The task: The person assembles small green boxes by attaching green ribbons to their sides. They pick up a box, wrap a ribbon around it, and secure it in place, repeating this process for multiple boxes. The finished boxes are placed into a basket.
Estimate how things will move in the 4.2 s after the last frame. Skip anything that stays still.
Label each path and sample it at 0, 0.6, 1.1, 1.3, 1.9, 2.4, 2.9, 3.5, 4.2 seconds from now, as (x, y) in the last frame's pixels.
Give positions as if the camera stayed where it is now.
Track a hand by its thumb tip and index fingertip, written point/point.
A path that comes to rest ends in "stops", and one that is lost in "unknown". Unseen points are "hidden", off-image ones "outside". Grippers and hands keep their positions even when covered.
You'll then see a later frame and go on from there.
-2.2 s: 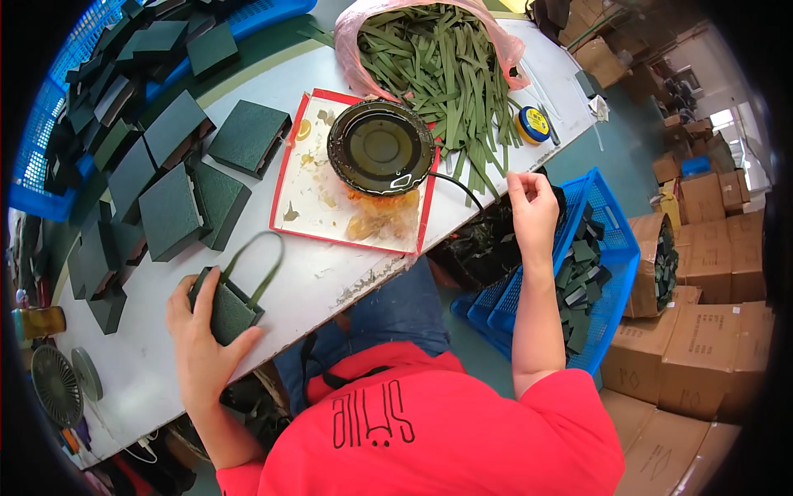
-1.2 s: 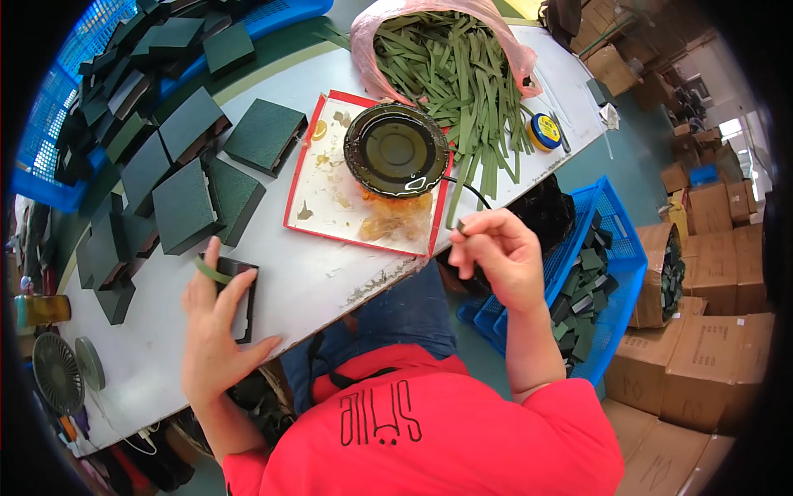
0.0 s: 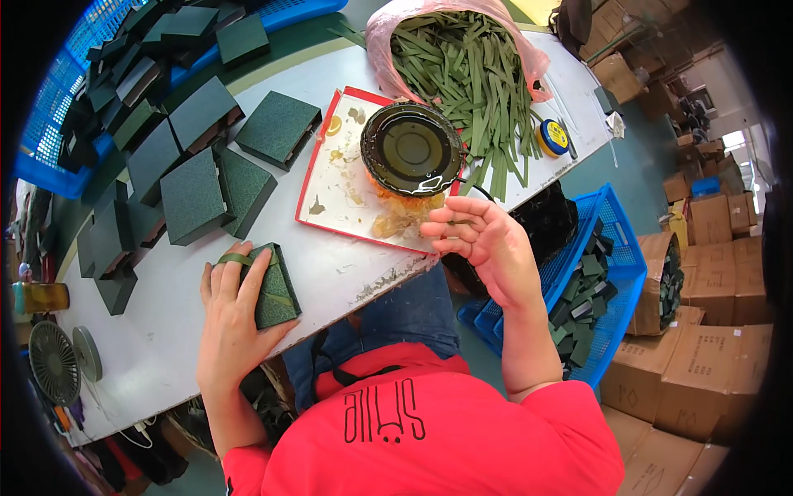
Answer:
green box with ribbon handle: (269, 288) (270, 287) (276, 287) (278, 287) (286, 287) (286, 289) (311, 306) (321, 312) (324, 298)
green ribbon strip: (458, 222) (458, 199) (441, 220) (440, 220) (441, 217) (441, 218) (390, 279) (394, 276) hidden
right hand: (482, 216)/(449, 201) (457, 205)/(444, 217) (443, 192)/(434, 212) (442, 191)/(438, 212) (452, 191)/(447, 212) (446, 221)/(444, 240) (347, 321)/(360, 335) (347, 325)/(362, 337) (376, 288)/(378, 278)

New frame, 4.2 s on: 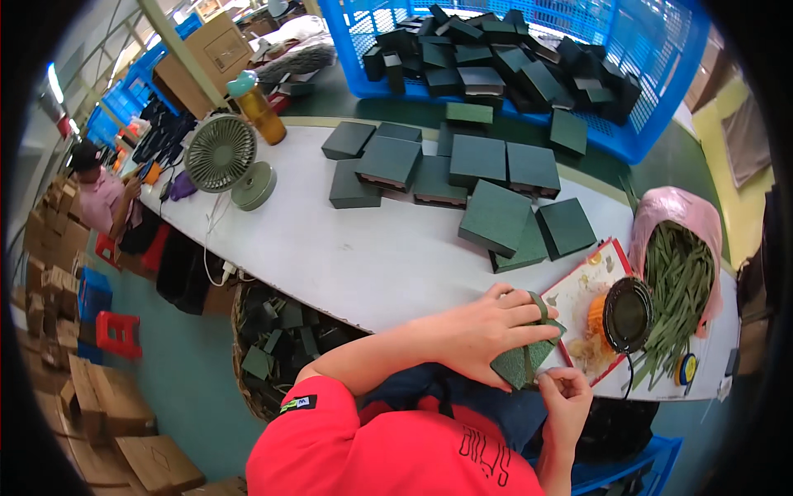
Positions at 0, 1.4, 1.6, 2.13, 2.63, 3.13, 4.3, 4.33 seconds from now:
green box with ribbon handle: (525, 353) (527, 360) (517, 351) (523, 353) (531, 357) (530, 357) (527, 379) (526, 379)
green ribbon strip: hidden (551, 389) (560, 384) (576, 393) (579, 384) (580, 384) (533, 400) (533, 401)
left hand: (506, 382)/(557, 331) (501, 396)/(546, 339) (484, 381)/(528, 324) (487, 380)/(534, 328) (498, 387)/(541, 335) (497, 387)/(541, 335) (495, 395)/(548, 359) (495, 394)/(548, 359)
right hand: (540, 375)/(546, 370) (601, 398)/(599, 385) (612, 395)/(611, 381) (628, 378)/(622, 366) (624, 353)/(614, 360) (623, 350)/(616, 362) (540, 370)/(538, 383) (540, 370)/(537, 383)

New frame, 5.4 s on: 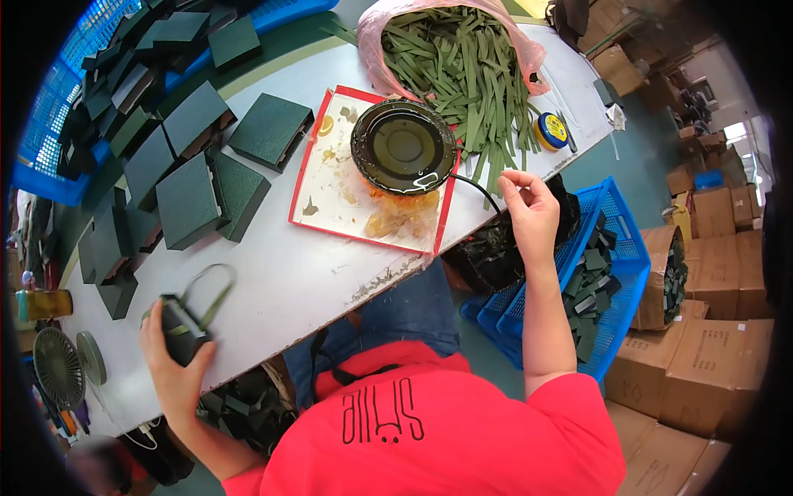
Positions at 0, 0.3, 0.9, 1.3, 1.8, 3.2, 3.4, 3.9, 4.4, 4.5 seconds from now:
green box with ribbon handle: (183, 332) (150, 358) (150, 368) stops
dark green box: (190, 201) (190, 201) (190, 201) (197, 193) (286, 291) (298, 293) (306, 302) (307, 308) (323, 316) (321, 311)
green ribbon strip: (226, 269) (161, 299) stops
green ribbon strip: hidden hidden (503, 160) (523, 149) (465, 207) (436, 208) (383, 291) (366, 279) (369, 267) (366, 273)
left hand: (205, 353)/(160, 305) (163, 366)/(125, 342) (238, 244)/(228, 211) (210, 215)/(180, 179) (298, 330)/(275, 257) (319, 330)/(289, 259) (334, 339)/(302, 252) (337, 348)/(310, 252) (340, 345)/(330, 266) (339, 340)/(326, 260)
right hand: (500, 179)/(501, 173) (496, 173)/(488, 167) (509, 168)/(509, 164) (522, 161)/(511, 159) (467, 211)/(459, 218) (435, 229)/(437, 238) (384, 308)/(391, 311) (351, 331)/(372, 337) (358, 333)/(376, 339) (357, 329)/(372, 335)

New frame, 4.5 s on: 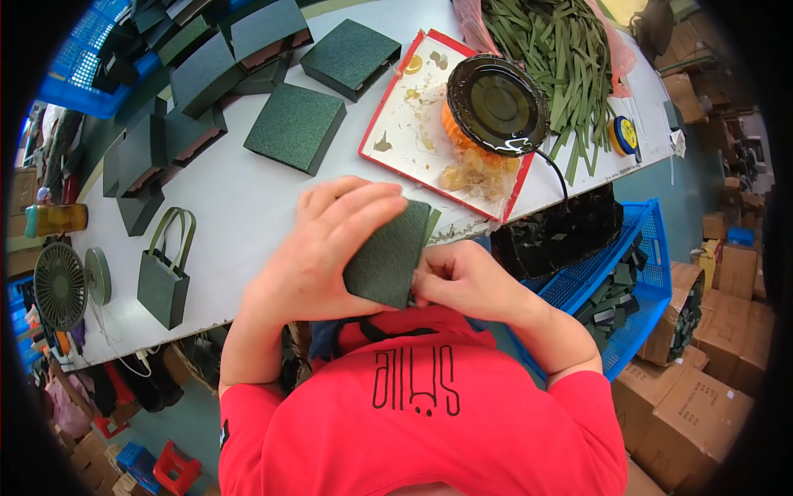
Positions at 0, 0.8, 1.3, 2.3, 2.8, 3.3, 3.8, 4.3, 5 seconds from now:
dark green box: (390, 254) (357, 255) (331, 262) (355, 263) (357, 261) (359, 259) (379, 269) (388, 275) (378, 273)
green ribbon strip: (431, 226) (480, 231) (469, 249) (451, 244) (465, 231) (460, 269) (434, 306) (422, 296) (421, 296)
left hand: (387, 292)/(402, 201) (368, 305)/(351, 195) (343, 313)/(321, 208) (364, 311)/(351, 209) (364, 313)/(353, 207) (370, 308)/(360, 203) (381, 313)/(390, 205) (381, 308)/(401, 220) (373, 313)/(383, 225)
right hand: (409, 283)/(420, 293) (498, 238)/(474, 217) (520, 226)/(499, 203) (522, 171)/(507, 177) (515, 159)/(510, 178) (506, 204)/(496, 214) (424, 239)/(426, 254) (415, 245)/(428, 262) (417, 245)/(415, 259)

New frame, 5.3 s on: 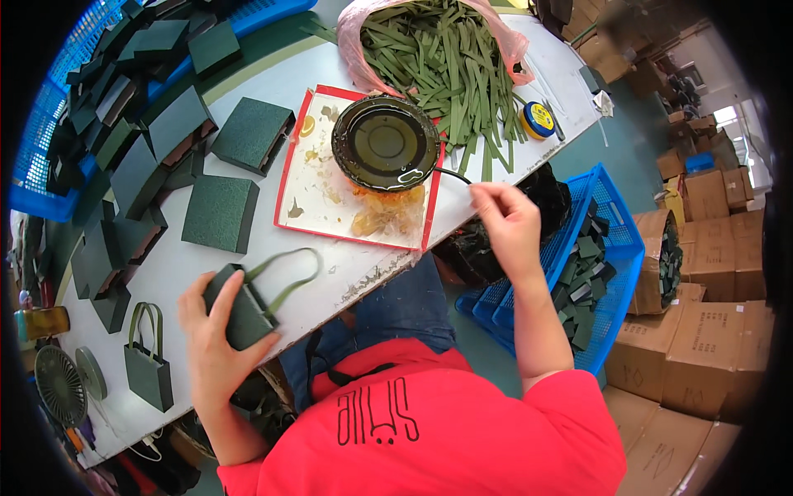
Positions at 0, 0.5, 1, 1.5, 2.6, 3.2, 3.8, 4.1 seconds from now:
dark green box: (243, 309) (227, 329) (214, 299) (227, 305) (240, 305) stops
green ribbon strip: (310, 255) (203, 257) (207, 281) (229, 324) (244, 325) stops
green ribbon strip: hidden hidden hidden (493, 180) (480, 229) (424, 198) (414, 184) (424, 185)
left hand: (264, 340)/(234, 277) (194, 323)/(186, 317) (239, 338)/(226, 309) (249, 337)/(217, 274) (262, 337)/(236, 274) (270, 337)/(240, 276) unknown
right hand: (472, 196)/(469, 193) (498, 162)/(506, 164) (496, 181)/(502, 187) (495, 190)/(502, 192) (478, 228)/(472, 211) (431, 201)/(426, 212) (416, 187)/(418, 201) (423, 191)/(427, 205)

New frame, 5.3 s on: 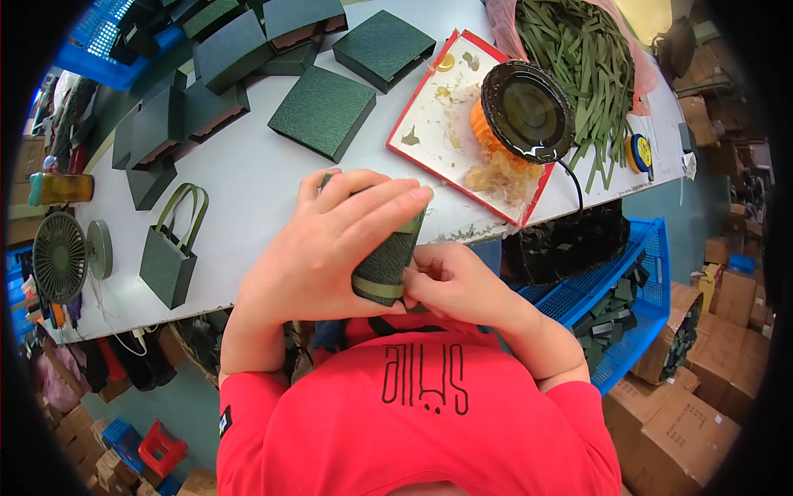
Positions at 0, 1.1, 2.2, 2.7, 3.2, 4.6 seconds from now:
dark green box: (387, 254) (335, 235) (359, 243) (372, 245) (386, 248) (401, 271)
green ribbon strip: (375, 288) (316, 272) (340, 277) (353, 280) (368, 283) (383, 304)
green ribbon strip: hidden (464, 239) (464, 235) (465, 231) (466, 225) (426, 303)
left hand: (397, 302)/(421, 195) (361, 293)/(327, 167) (374, 297)/(366, 182) unknown
right hand: (396, 278)/(415, 296) (541, 219)/(512, 199) (547, 212)/(529, 200) (545, 179)/(521, 184) (540, 168)/(523, 176) (432, 239)/(443, 255)

